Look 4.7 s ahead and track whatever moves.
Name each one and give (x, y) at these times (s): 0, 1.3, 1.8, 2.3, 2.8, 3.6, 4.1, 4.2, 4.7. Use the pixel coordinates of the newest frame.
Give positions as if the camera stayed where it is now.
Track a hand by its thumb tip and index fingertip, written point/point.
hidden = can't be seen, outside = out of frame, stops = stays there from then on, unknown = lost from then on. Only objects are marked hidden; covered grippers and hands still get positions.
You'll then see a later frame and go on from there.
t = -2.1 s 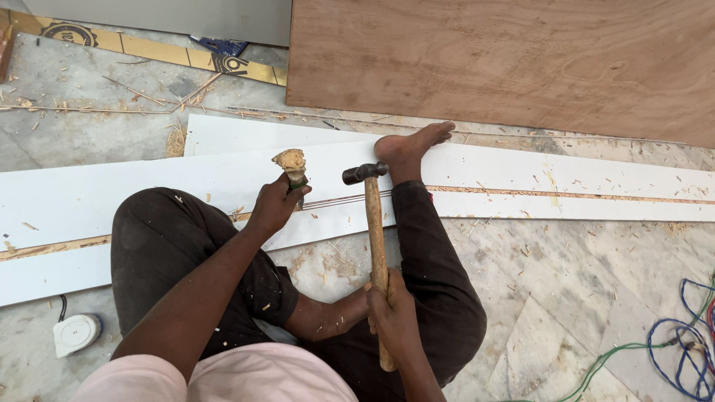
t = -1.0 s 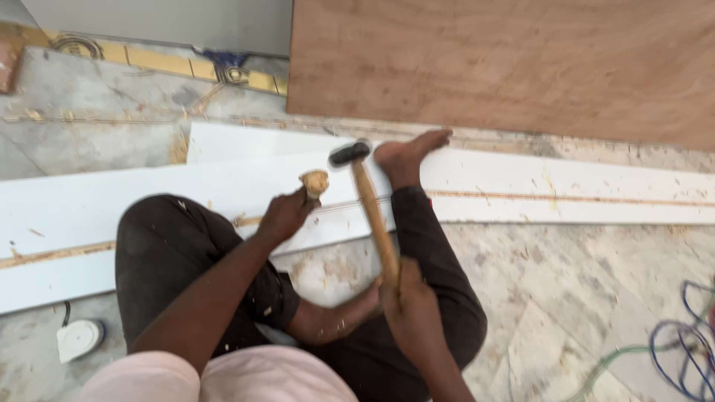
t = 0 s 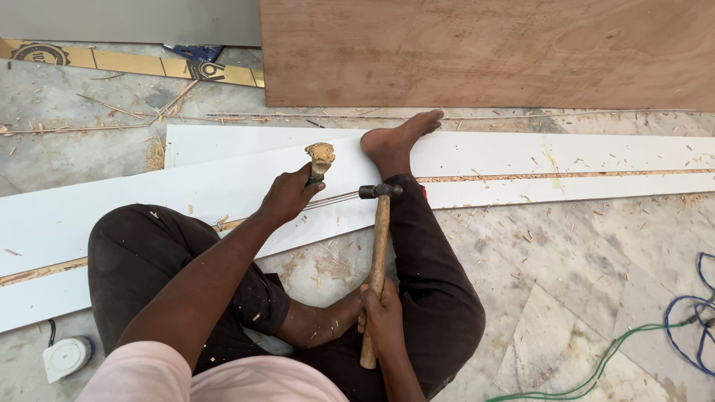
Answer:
ball-peen hammer with wooden handle: (379, 257) (375, 255) (379, 219) (638, 220) (580, 149) (438, 199) (400, 222) (382, 241) (432, 220)
chisel with green and wooden handle: (316, 174) (327, 184) (324, 180) (325, 175) (330, 184) (333, 183) (344, 184) (334, 189) (335, 176)
left hand: (323, 185)/(316, 176) (330, 193)/(324, 181) (328, 191)/(321, 173) (327, 184)/(321, 167) (330, 194)/(326, 182) (330, 196)/(327, 188) (333, 194)/(335, 186) (329, 194)/(334, 189) (328, 192)/(326, 182)
right hand: (364, 287)/(364, 284) (363, 288)/(362, 283) (375, 268)/(386, 258) (506, 250)/(511, 246) (474, 240)/(481, 233) (415, 245)/(416, 242) (393, 251)/(393, 252) (384, 265)/(383, 262) (414, 246)/(413, 244)

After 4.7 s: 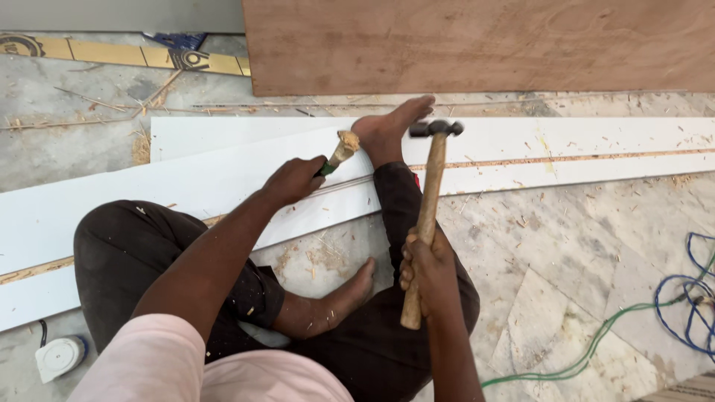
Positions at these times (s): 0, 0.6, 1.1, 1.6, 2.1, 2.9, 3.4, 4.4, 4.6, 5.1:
ball-peen hammer with wooden handle: (429, 210) (397, 223) (367, 230) (398, 210) (408, 207) (400, 213) (393, 216) (400, 198) (414, 190) (417, 186)
chisel with green and wooden handle: (330, 166) (309, 177) (307, 178) (318, 174) (326, 171) (328, 175) (329, 175) (328, 170) (329, 167) (328, 173)
left hand: (323, 183)/(321, 172) (311, 188)/(307, 176) (312, 191)/(308, 176) (312, 189)/(317, 168) (312, 184)/(323, 164) (310, 181)/(323, 172) (308, 184)/(321, 173) (322, 185)/(324, 164) stops
right hand: (412, 237)/(411, 235) (384, 254)/(381, 250) (366, 268)/(373, 262) (388, 246)/(389, 243) (391, 241)/(393, 241) (390, 241)/(391, 238) (384, 243)/(385, 243) (392, 236)/(390, 228) (402, 232)/(400, 221) (401, 228)/(401, 220)

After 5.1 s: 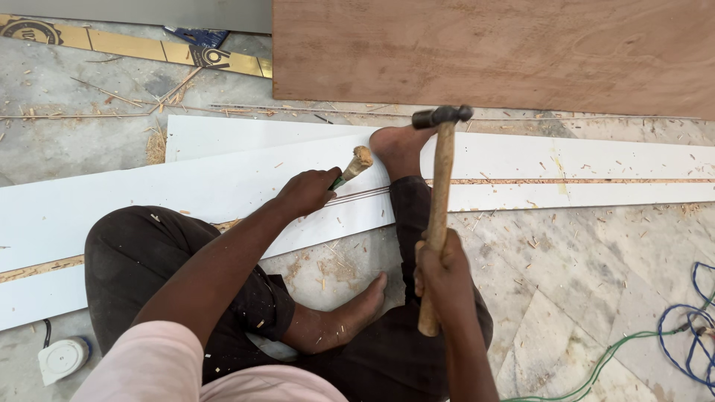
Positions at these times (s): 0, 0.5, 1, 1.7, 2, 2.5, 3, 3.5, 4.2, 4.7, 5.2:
ball-peen hammer with wooden handle: (439, 207) (413, 218) (432, 214) (411, 225) (421, 228) (443, 221) (430, 226) (406, 254) (355, 267) (348, 253) (314, 277)
chisel with green and wooden handle: (341, 180) (346, 181) (345, 183) (349, 187) (349, 190) (344, 190) (343, 193) (303, 179) (134, 138) (124, 276) (77, 270)
long white grooved board: (362, 189) (362, 189) (362, 189) (362, 189) (362, 189) (362, 189) (362, 189) (362, 189) (362, 189) (321, 189) (297, 179)
left hand: (334, 196)/(335, 180) (336, 198)/(337, 184) (337, 200)/(337, 185) (336, 202)/(338, 188) (332, 202)/(336, 192) (334, 204)/(334, 191) (328, 207)/(332, 197) (294, 187)/(296, 179) (152, 154)/(133, 152) (146, 284)/(126, 257) (89, 282)/(72, 253)
right hand: (421, 249)/(420, 240) (406, 251)/(406, 247) (416, 247)/(416, 244) (405, 255)/(408, 253) (410, 254)/(410, 251) (429, 249)/(430, 244) (415, 255)/(414, 250) (394, 278)/(392, 276) (340, 289)/(342, 286) (333, 272)/(336, 274) (305, 305)/(310, 304)

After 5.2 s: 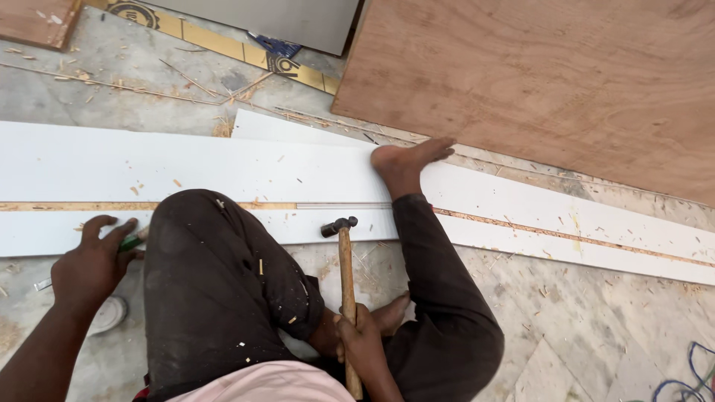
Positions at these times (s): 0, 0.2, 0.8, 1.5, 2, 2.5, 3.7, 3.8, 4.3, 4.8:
ball-peen hammer with wooden handle: (347, 290) (347, 291) (346, 280) (344, 283) (343, 281) (344, 277) (344, 279) (344, 279) (344, 279) (355, 278)
chisel with green and wooden handle: (130, 242) (126, 238) (250, 122) (325, 184) (331, 174) (323, 166) (323, 160) (325, 161) (335, 167) (343, 182)
long white grooved board: (341, 198) (343, 199) (372, 203) stops
left hand: (137, 256)/(128, 225) (132, 253)/(124, 222) (265, 138)/(262, 124) (333, 196)/(336, 190) (342, 184)/(340, 169) (343, 172)/(335, 170) (343, 162)/(338, 167) (345, 164)/(338, 171) (348, 177)/(338, 180) (352, 192)/(340, 189)
right hand: (336, 316)/(339, 316) (337, 313)/(337, 312) (334, 292)/(332, 293) (334, 290)/(331, 292) (332, 288)/(330, 290) (333, 287)/(332, 289) (333, 287)/(331, 291) (333, 288)/(331, 291) (333, 290)/(331, 290) (343, 290)/(344, 288)

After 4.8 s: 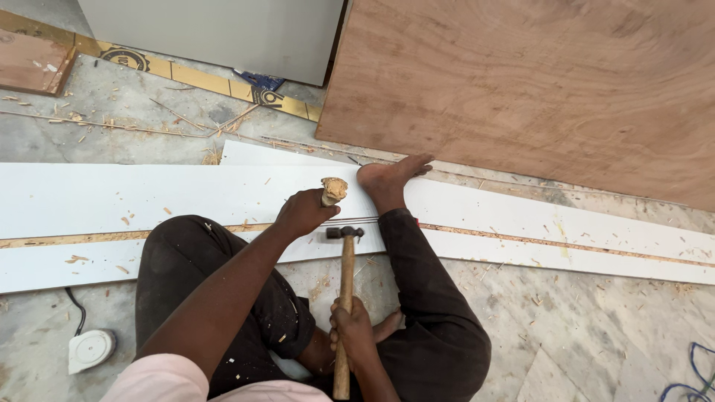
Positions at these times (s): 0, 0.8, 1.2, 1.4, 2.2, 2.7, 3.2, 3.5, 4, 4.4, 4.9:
ball-peen hammer with wooden handle: (345, 293) (368, 249) (358, 242) (351, 233) (378, 242) (370, 246) (640, 233) (401, 260) (384, 259) (389, 271) (382, 297)
chisel with green and wooden handle: (328, 200) (326, 195) (322, 188) (312, 190) (330, 197) (329, 195) (331, 191) (333, 197) (336, 205) (338, 205) (329, 191)
left hand: (338, 209)/(327, 207) (338, 206)/(325, 207) (335, 199)/(325, 200) (329, 198)/(320, 197) (340, 206)/(328, 202) (340, 206)/(328, 203) (342, 201)/(329, 197) (343, 206)/(333, 198) (342, 217)/(332, 209) (342, 220)/(333, 212) (340, 207)/(329, 204)
right hand: (333, 305)/(335, 303) (360, 276)/(373, 264) (348, 268)/(364, 262) (343, 262)/(356, 256) (366, 269)/(377, 266) (361, 265)/(370, 264) (516, 258)/(531, 252) (390, 269)/(392, 268) (374, 274)/(377, 272) (374, 285)/(375, 286) (370, 309)/(368, 310)

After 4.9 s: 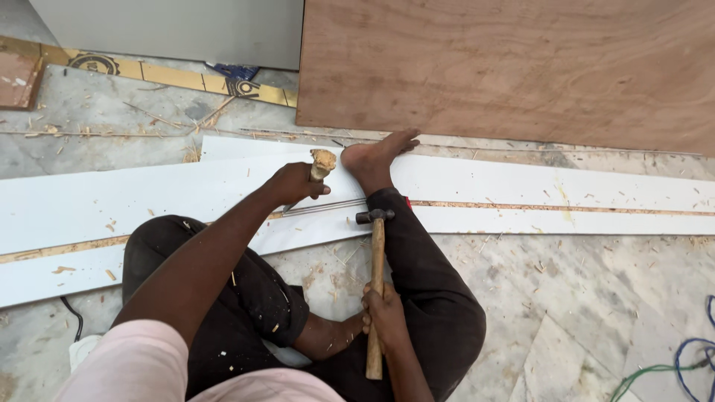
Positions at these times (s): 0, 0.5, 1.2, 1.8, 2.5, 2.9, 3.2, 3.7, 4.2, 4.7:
ball-peen hammer with wooden handle: (377, 279) (373, 280) (388, 228) (379, 248) (389, 247) (384, 244) (413, 234) (369, 262) (364, 257) (387, 246)
chisel with green and wooden handle: (314, 178) (304, 179) (314, 185) (323, 191) (332, 189) (333, 187) (328, 189) (316, 189) stops
left hand: (327, 192)/(316, 191) (319, 193)/(308, 193) (324, 200)/(312, 197) (328, 209)/(318, 200) (320, 202)/(321, 197) (319, 200)/(320, 197) (318, 201)/(318, 198) (316, 202)/(311, 199) (312, 205)/(308, 200) (309, 206)/(305, 200)
right hand: (365, 292)/(364, 293) (364, 291)/(361, 291) (370, 257)/(376, 251) (368, 265)/(367, 261) (378, 263)/(378, 259) (374, 260)/(374, 257) (398, 251)/(398, 246) (357, 279)/(356, 274) (352, 277)/(351, 269) (368, 268)/(367, 262)

